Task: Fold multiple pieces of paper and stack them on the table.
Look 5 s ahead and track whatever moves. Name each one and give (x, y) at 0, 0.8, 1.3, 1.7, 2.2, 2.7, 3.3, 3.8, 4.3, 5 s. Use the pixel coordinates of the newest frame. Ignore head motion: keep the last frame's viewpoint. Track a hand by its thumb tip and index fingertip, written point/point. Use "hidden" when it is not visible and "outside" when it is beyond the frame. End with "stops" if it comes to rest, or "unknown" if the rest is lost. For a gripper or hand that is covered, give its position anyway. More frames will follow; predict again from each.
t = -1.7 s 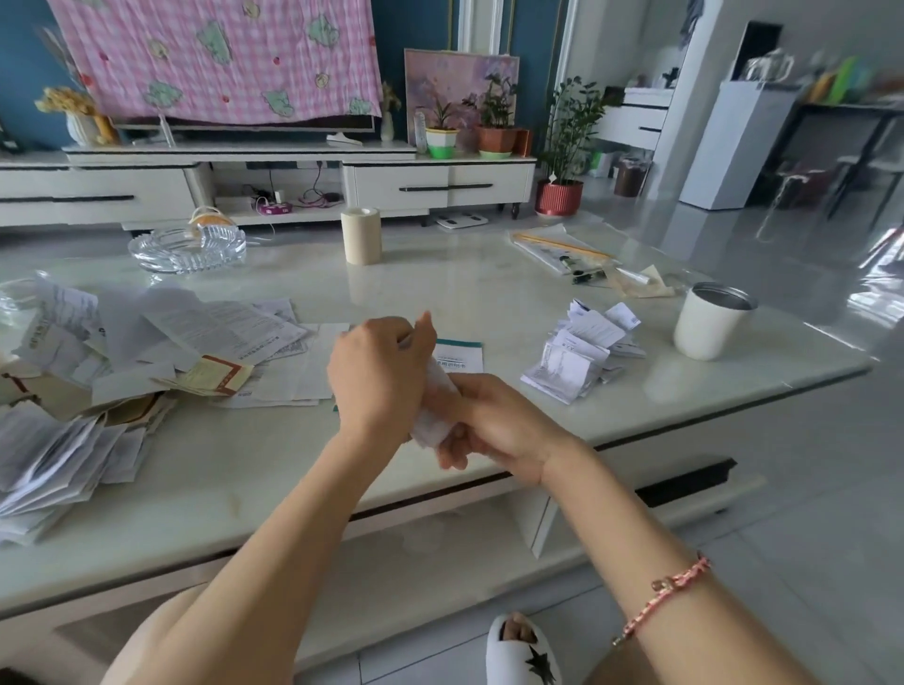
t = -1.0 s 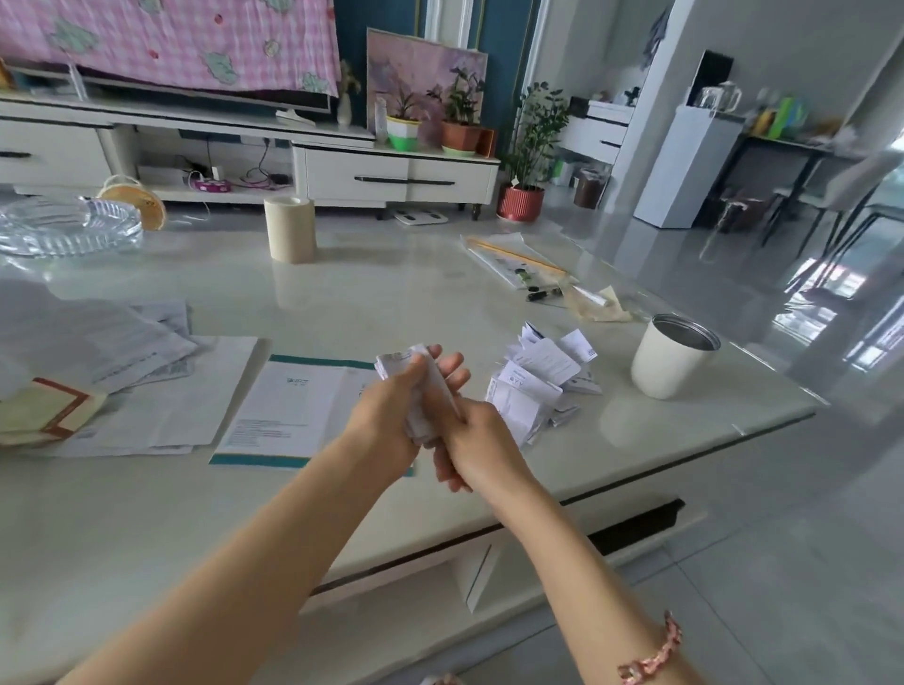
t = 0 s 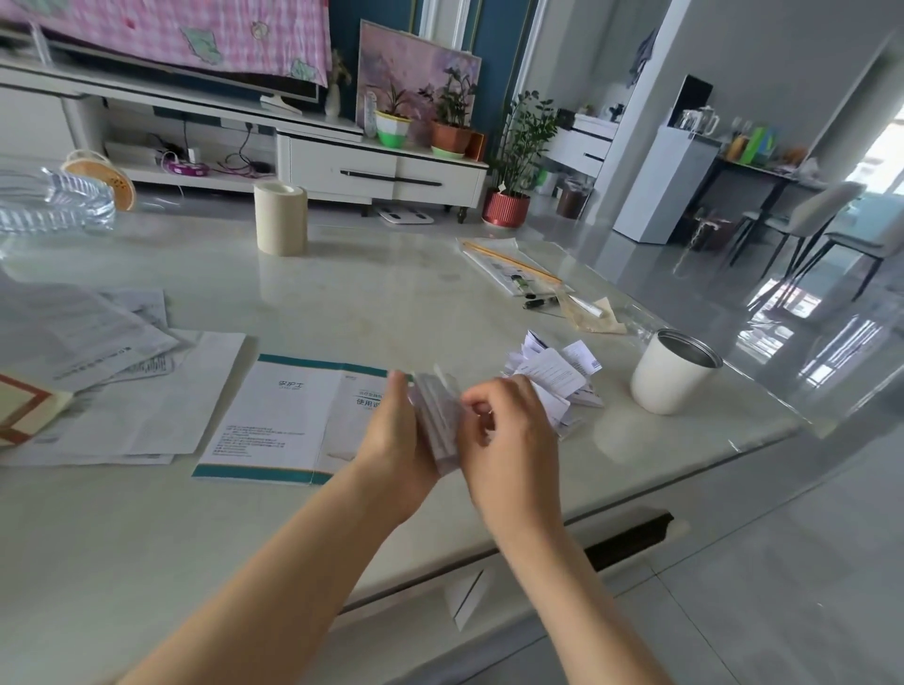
bunch of folded white leaflets: (438, 418) (398, 401) (401, 394) (429, 421) (437, 427) (431, 439) (443, 443) (427, 427) (434, 417) (444, 445)
small folded white leaflet: hidden (518, 407) (518, 407) (524, 406) (513, 419) (491, 432) (482, 389) (430, 408) (435, 412) (446, 439)
left hand: (419, 369)/(477, 383) (411, 340)/(430, 352) (382, 341)/(400, 367) (421, 372)/(431, 393) (431, 399)/(441, 398) (420, 413)/(422, 414) (435, 408)/(460, 396) (418, 393)/(442, 390) (409, 378)/(418, 380) (425, 340)/(399, 406)
right hand: (470, 406)/(461, 406) (423, 382)/(420, 419) (403, 408)/(399, 449) (536, 404)/(571, 371) (520, 420)/(548, 400) (484, 442)/(519, 410) (507, 401)/(509, 380) (443, 405)/(436, 390) (466, 405)/(466, 383) (436, 433)/(435, 439)

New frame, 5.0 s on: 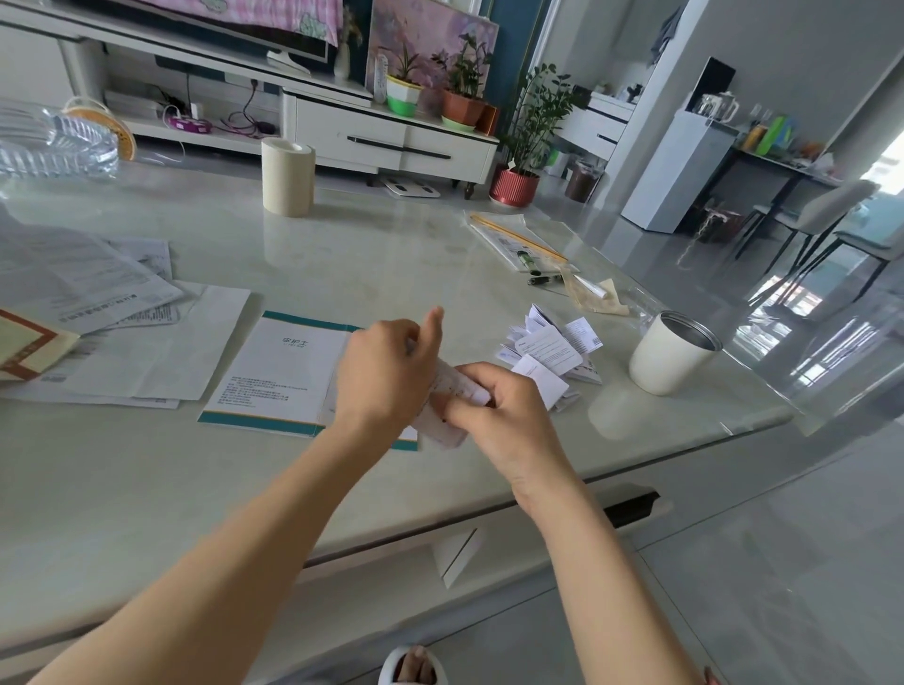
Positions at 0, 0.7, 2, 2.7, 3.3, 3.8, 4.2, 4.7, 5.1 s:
bunch of folded white leaflets: (448, 401) (426, 377) (514, 365) (514, 365) (514, 365) (514, 365) (514, 365) hidden hidden
small folded white leaflet: (452, 393) (428, 374) hidden hidden hidden hidden hidden hidden hidden
cream paper with red border: (28, 347) (28, 347) (28, 347) (28, 347) (127, 313) (263, 306) (296, 359) (432, 405) (473, 437)
left hand: (433, 301)/(404, 363) (401, 287)/(387, 345) (231, 326)/(234, 326) (131, 335)/(87, 281) outside/(35, 283) (244, 311)/(237, 297) (283, 335)/(285, 301) (356, 374)/(344, 399) (336, 366)/(331, 380)
right hand: (439, 393)/(437, 398) (430, 352)/(426, 375) (401, 329)/(390, 333) (191, 336)/(183, 351) (180, 307)/(189, 305) (288, 283)/(290, 284) (306, 343)/(298, 330) (449, 390)/(459, 395) (502, 408)/(511, 413)

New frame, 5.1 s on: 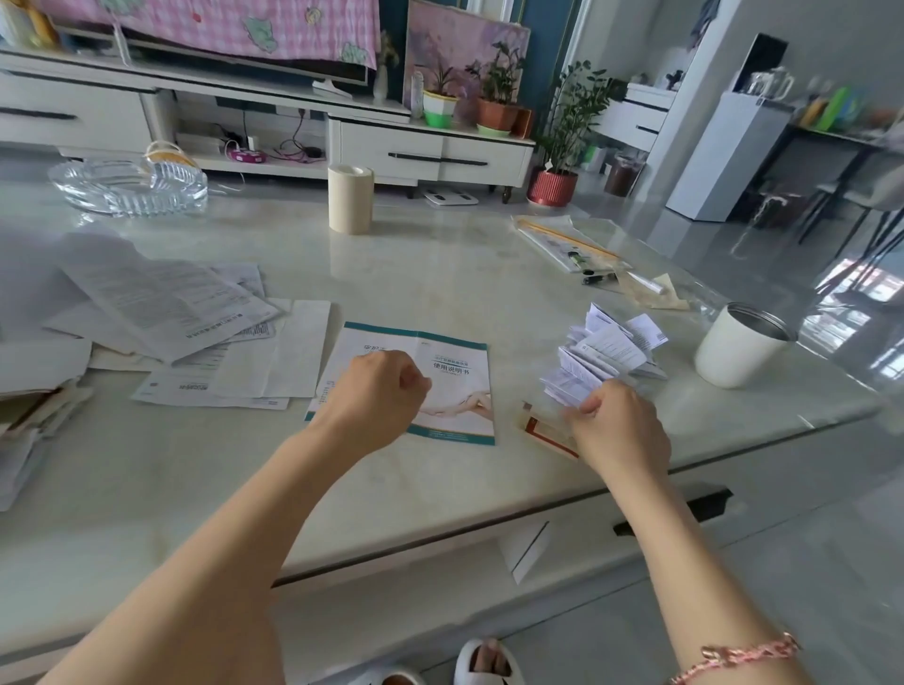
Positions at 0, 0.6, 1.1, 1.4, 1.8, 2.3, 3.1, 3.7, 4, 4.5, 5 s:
white printed leaflet: (169, 306) (169, 306) (276, 303) (357, 313) (384, 325) (414, 376) (424, 369) (552, 426) (554, 411) (568, 396) (561, 394)
left hand: (421, 368)/(415, 381) (233, 363)/(217, 346) (256, 312)/(242, 292) (347, 322)/(358, 309) (346, 316)/(360, 320) (389, 350)/(399, 359) (401, 326)/(417, 356) (496, 415)/(496, 443) (566, 468)/(544, 459) (557, 434)/(545, 418) (543, 452)/(533, 462)
right hand: (573, 404)/(582, 408) (342, 349)/(341, 364) (327, 318)/(338, 321) (376, 276)/(331, 291) (397, 318)/(389, 318) (446, 333)/(413, 320) (423, 367)/(437, 380) (556, 422)/(586, 449) (557, 404)/(585, 414) (570, 415)/(561, 421) (558, 427)/(551, 419)

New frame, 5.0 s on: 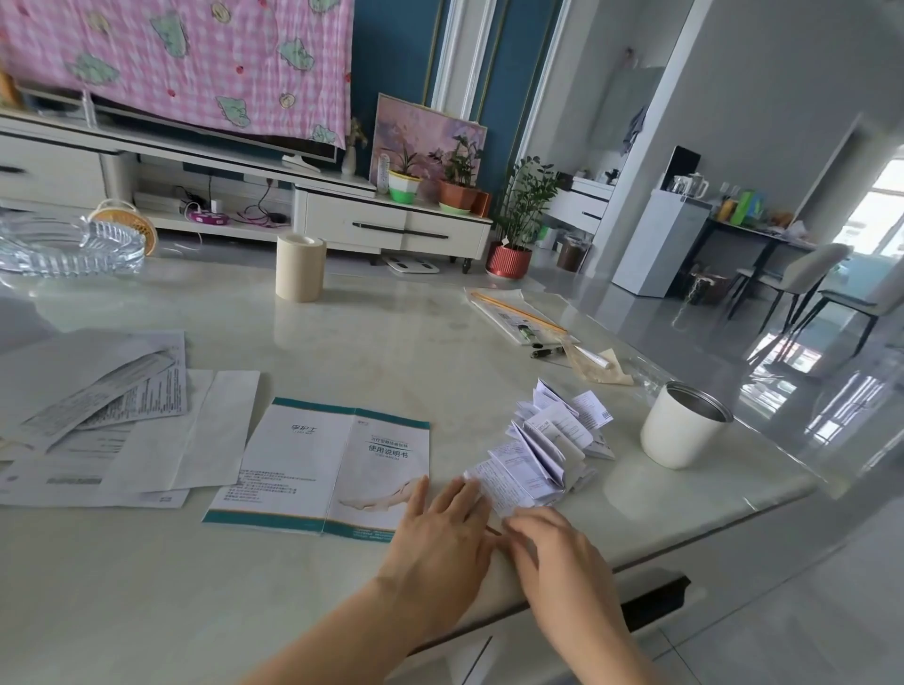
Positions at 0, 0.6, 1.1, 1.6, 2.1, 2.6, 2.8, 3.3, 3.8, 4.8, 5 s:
white printed leaflet: (497, 489) (488, 480) (488, 480) (497, 492) (502, 507) (500, 491) (488, 484) stops
white leaflet with red stripes: (59, 376) (59, 376) (59, 376) (59, 376) (59, 376) (59, 376) (59, 376) (59, 376) (52, 375) (331, 403) (333, 409)
left hand: (483, 552)/(475, 562) (471, 540)/(452, 528) (486, 578)/(474, 583) (482, 556)/(483, 550) (505, 526)/(502, 476) (479, 496)/(482, 443) (449, 479)/(454, 442) (191, 432)/(190, 382) (84, 422)/(65, 413) (261, 397)/(207, 311) (264, 395)/(248, 341)
right hand: (500, 522)/(494, 510) (482, 508)/(483, 468) (483, 523)/(477, 514) (488, 529)/(489, 509) (500, 540)/(489, 498) (483, 520)/(504, 501) (501, 503)/(515, 505) (308, 474)/(313, 489) (157, 463)/(164, 482) (328, 398)/(318, 383) (336, 405)/(322, 387)

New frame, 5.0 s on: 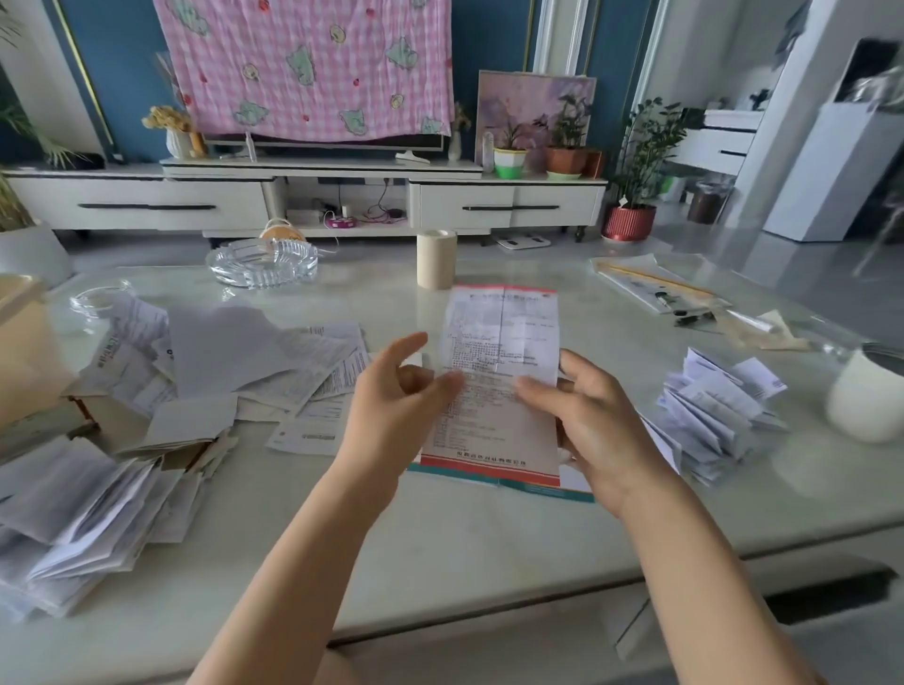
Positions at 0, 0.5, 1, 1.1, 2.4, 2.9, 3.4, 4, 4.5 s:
white leaflet with red stripes: (496, 383) (490, 417) (518, 432) (521, 435) (621, 439) (716, 409) (642, 458) (667, 437) (667, 433)
left hand: (458, 370)/(440, 328) (456, 342)/(496, 375) (482, 399)/(491, 404) (489, 398)/(495, 405) (601, 432)/(601, 421) (636, 428)/(653, 385) (618, 469)/(622, 450) (670, 485)/(652, 443) (550, 416)/(536, 392)
right hand: (514, 378)/(502, 362) (554, 422)/(545, 425) (557, 365)/(537, 380) (537, 375)/(534, 399) (619, 416)/(611, 431) (740, 417)/(731, 425) (664, 451)/(673, 454) (695, 452)/(685, 455) (609, 399)/(599, 403)

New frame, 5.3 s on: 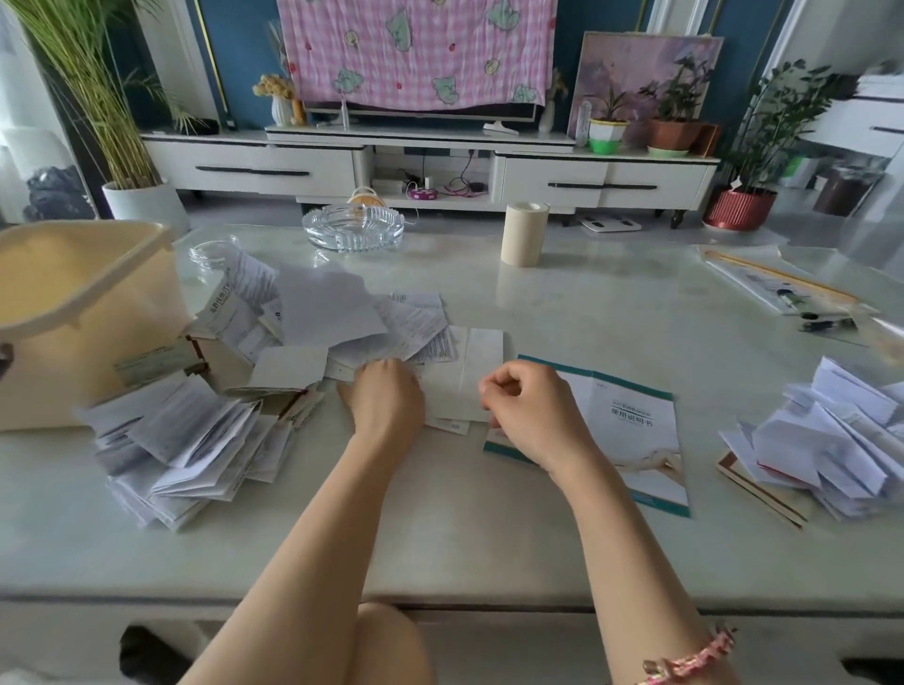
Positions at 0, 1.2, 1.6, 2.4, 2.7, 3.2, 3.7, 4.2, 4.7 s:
white printed leaflet: (398, 335) (585, 359) (601, 371) (585, 392) (574, 411) (579, 424) (630, 420) (731, 356) (716, 377)
left hand: (396, 374)/(405, 395) (548, 341)/(567, 358) (549, 375)/(567, 365) (571, 349)/(579, 363) (567, 339)/(550, 324) (570, 337)/(540, 401) (596, 335)/(578, 401) (664, 446)/(643, 414) (548, 367)/(542, 355)
right hand: (486, 379)/(479, 392) (603, 358)/(583, 356) (636, 385)/(616, 370) (593, 369)/(594, 346) (548, 421)/(533, 426) (582, 372)/(593, 432) (653, 416)/(642, 437) (772, 335)/(778, 367) (752, 345)/(733, 330)

